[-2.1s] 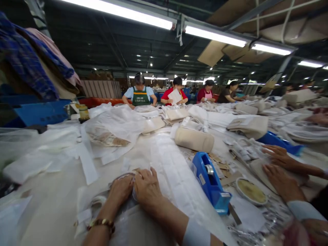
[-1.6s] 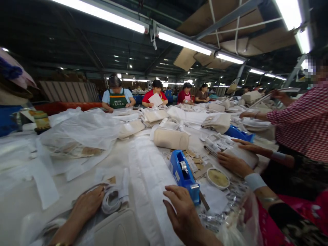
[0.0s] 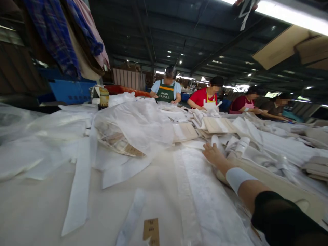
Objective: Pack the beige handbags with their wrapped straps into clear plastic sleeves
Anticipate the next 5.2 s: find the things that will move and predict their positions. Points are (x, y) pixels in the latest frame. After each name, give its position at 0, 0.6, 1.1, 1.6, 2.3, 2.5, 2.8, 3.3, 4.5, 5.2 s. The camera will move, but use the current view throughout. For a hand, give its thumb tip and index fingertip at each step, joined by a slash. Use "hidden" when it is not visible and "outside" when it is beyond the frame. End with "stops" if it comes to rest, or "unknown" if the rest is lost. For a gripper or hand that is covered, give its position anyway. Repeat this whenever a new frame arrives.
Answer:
white foam strip: hidden hidden (201, 133) outside hidden hidden hidden hidden hidden hidden
white foam strip: hidden hidden (199, 133) (214, 200) outside outside outside outside hidden hidden
right hand: (201, 156)/(200, 151) (192, 148)/(193, 145) (211, 145)/(209, 146) (217, 238)/(221, 234) unknown

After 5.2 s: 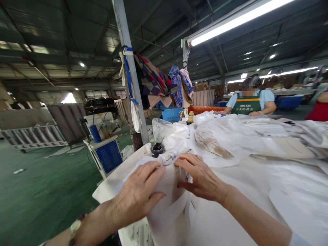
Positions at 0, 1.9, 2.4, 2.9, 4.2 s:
beige handbag with wrapped straps: (168, 205) (165, 198) (169, 198) (165, 199) (165, 197)
left hand: (162, 192)/(165, 172) (163, 194)/(159, 194) unknown
right hand: (181, 183)/(175, 167) (174, 168)/(180, 173) (184, 170)/(191, 179) (181, 170)/(183, 176) (173, 170)/(175, 176)

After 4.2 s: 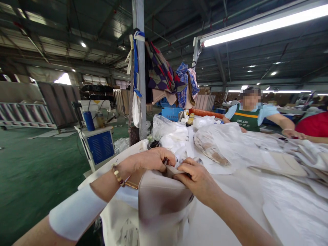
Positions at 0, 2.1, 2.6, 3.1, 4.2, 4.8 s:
beige handbag with wrapped straps: (165, 205) outside outside outside outside outside
left hand: (162, 172)/(170, 171) (185, 227)/(184, 240) outside outside outside (207, 207)/(205, 207)
right hand: (176, 174)/(177, 181) outside outside outside outside outside

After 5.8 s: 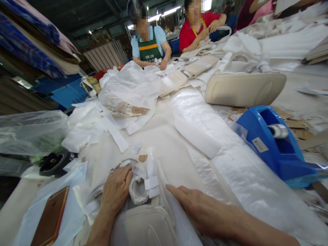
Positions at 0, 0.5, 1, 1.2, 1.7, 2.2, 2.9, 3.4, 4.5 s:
beige handbag with wrapped straps: (134, 229) (134, 230) (134, 230) (136, 231) (138, 229) (139, 222) (138, 227) (142, 235) (161, 221)
white foam strip: (173, 205) (169, 204) (169, 197) (169, 193) (169, 189) (169, 207) hidden hidden hidden
left hand: (131, 171)/(133, 171) (130, 171)/(133, 172) (130, 172)/(132, 173) (131, 172)/(133, 172) (131, 172)/(133, 173) (131, 172)/(133, 176) (129, 173)/(133, 174) (127, 174)/(132, 175) (187, 230)/(178, 200)
right hand: (186, 215)/(165, 191) (183, 235)/(174, 228) (178, 233)/(174, 231) (176, 230)/(172, 234) (175, 222)/(170, 214) (164, 184)/(156, 188) (155, 186)/(154, 172) (149, 213)/(150, 175) (191, 190)/(188, 168)

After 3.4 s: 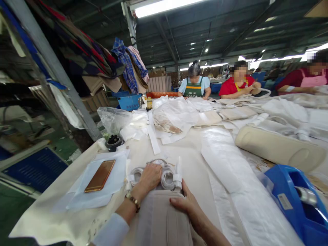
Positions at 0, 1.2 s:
beige handbag with wrapped straps: (160, 217) (177, 216)
left hand: (160, 169)/(161, 172) (196, 236)/(196, 206)
right hand: (176, 198)/(176, 178) (208, 205)/(207, 190)

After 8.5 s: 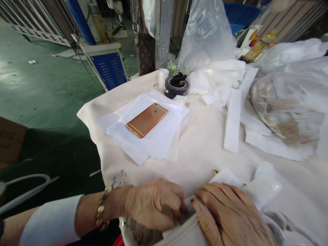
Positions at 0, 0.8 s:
beige handbag with wrapped straps: (220, 229) outside
right hand: (199, 202)/(198, 207) (185, 186)/(192, 187)

